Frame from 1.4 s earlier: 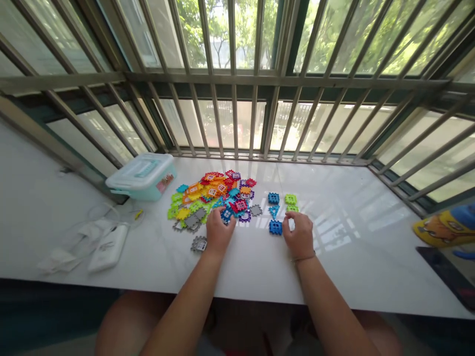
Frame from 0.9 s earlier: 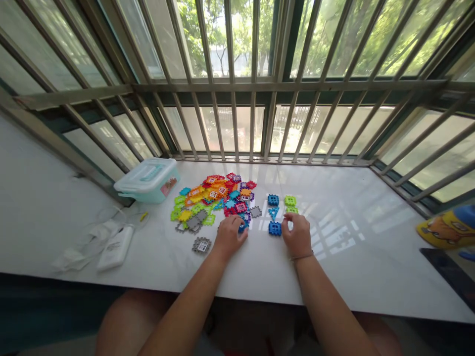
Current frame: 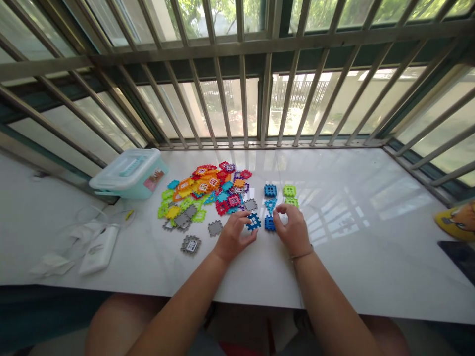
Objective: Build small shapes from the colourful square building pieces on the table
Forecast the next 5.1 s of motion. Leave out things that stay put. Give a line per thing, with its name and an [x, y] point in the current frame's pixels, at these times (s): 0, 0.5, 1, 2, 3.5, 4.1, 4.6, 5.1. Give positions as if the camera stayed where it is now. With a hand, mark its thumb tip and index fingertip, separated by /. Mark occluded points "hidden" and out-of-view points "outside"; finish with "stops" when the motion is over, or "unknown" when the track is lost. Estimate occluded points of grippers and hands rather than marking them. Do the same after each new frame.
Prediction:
blue square building piece: [253, 222] [271, 214] [279, 206] [259, 224] [260, 220] [261, 217] [262, 217] [270, 188]
left hand: [254, 230]/[252, 224] [255, 229]/[252, 224] [254, 226]/[250, 228] [261, 235]/[257, 218] [259, 234]/[252, 215] [254, 228]/[253, 212] [256, 228]/[253, 213] [253, 222]/[247, 231]
right hand: [276, 213]/[276, 210] [273, 211]/[274, 205] [277, 208]/[282, 202] [262, 221]/[267, 222] [262, 229]/[265, 211] [264, 225]/[270, 210] [262, 226]/[268, 208] [270, 193]/[278, 181]

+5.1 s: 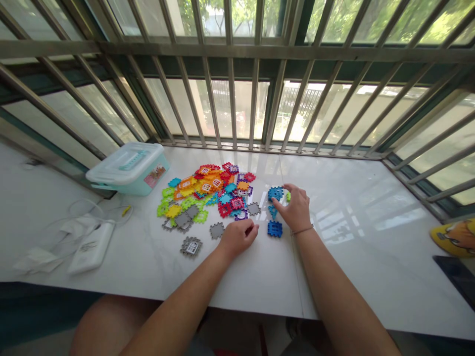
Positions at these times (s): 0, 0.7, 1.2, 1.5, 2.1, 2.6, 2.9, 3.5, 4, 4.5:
right hand: [276, 199]/[284, 187] [275, 197]/[283, 186] [273, 197]/[282, 186] [273, 197]/[282, 186] [274, 197]/[282, 187] [274, 198]/[281, 187] [274, 198]/[281, 187] [275, 200]/[273, 193] stops

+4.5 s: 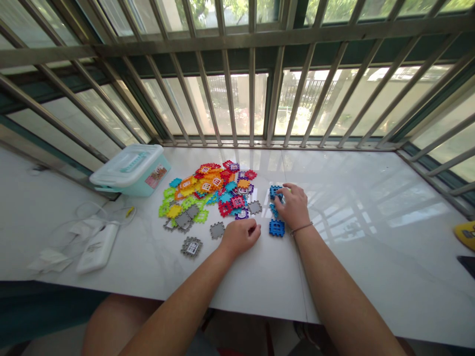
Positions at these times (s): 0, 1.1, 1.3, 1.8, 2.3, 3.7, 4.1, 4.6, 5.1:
left hand: [258, 226]/[251, 236] [258, 227]/[251, 236] [258, 226]/[251, 235] [258, 227]/[253, 235] [258, 227]/[254, 235] [258, 227]/[254, 235] [258, 227]/[255, 235] [259, 227]/[256, 233] [260, 236]/[254, 243]
right hand: [277, 197]/[277, 193] [276, 197]/[276, 195] [275, 198]/[277, 193] [277, 198]/[270, 180] [275, 200]/[264, 183] [274, 200]/[266, 185] [274, 197]/[267, 182] [304, 257]/[305, 239] [302, 274]/[304, 264]

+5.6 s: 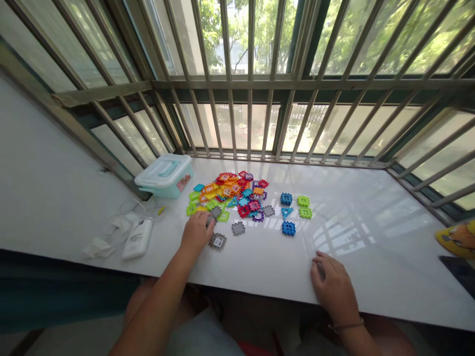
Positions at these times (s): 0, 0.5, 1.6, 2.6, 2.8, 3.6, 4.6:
plain grey square building piece: [216, 212] [216, 212] [207, 204] [200, 203] [201, 207] [267, 259] [279, 257]
plain grey square building piece: [209, 220] [209, 217] hidden [207, 207] hidden hidden [258, 254]
left hand: [212, 220]/[212, 216] [212, 216]/[212, 216] [204, 201]/[201, 199] [206, 206]/[197, 198] [200, 209]/[204, 201] [265, 276]/[266, 268] [255, 263]/[257, 258]
right hand: [314, 266]/[314, 262] [314, 265]/[314, 262] [315, 265]/[314, 262] [315, 265]/[314, 262] [315, 265]/[314, 263] [315, 265]/[314, 262] [285, 269]/[282, 259]

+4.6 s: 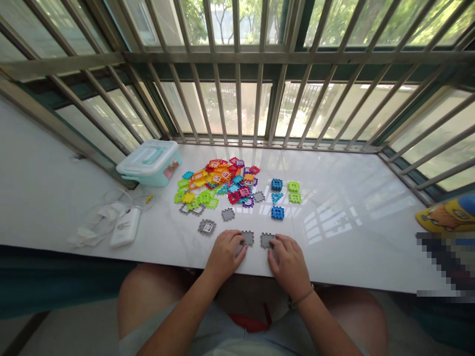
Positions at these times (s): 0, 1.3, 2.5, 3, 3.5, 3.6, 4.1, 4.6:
plain grey square building piece: [266, 240] [267, 241] [269, 239] [255, 241] stops
plain grey square building piece: [247, 238] [251, 242] [254, 241] [250, 241] [254, 242] stops
left hand: [244, 247]/[246, 242] [248, 251]/[248, 243] [248, 254]/[250, 251] [242, 247]/[244, 248] [247, 251]/[248, 246] [247, 251]/[248, 246] [247, 250]/[248, 248] [245, 248]/[246, 249]
right hand: [272, 251]/[270, 242] [273, 251]/[271, 246] [270, 247]/[275, 241] [257, 250]/[262, 243] [254, 250]/[259, 244] [254, 250]/[259, 244] [255, 249]/[259, 245] [257, 251]/[261, 249]

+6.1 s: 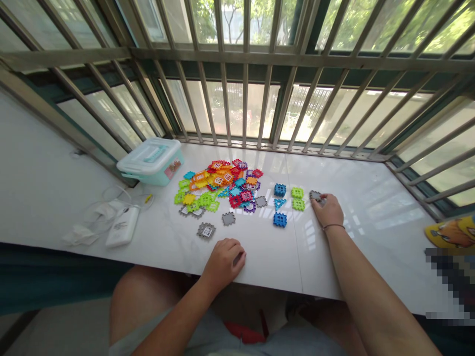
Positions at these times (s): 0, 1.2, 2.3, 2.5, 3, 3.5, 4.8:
plain grey square building piece: [229, 219] [248, 237] [253, 241] [255, 243] [315, 225] [320, 194] [316, 194]
left hand: [242, 254]/[243, 256] [240, 252]/[244, 245] [244, 250]/[239, 250] [245, 236]/[238, 244] stops
right hand: [313, 200]/[321, 196] [279, 255]/[280, 244] [255, 248]/[258, 238] [255, 250]/[259, 243] [312, 229]/[323, 230] [317, 195]/[330, 197] [310, 197]/[324, 195]

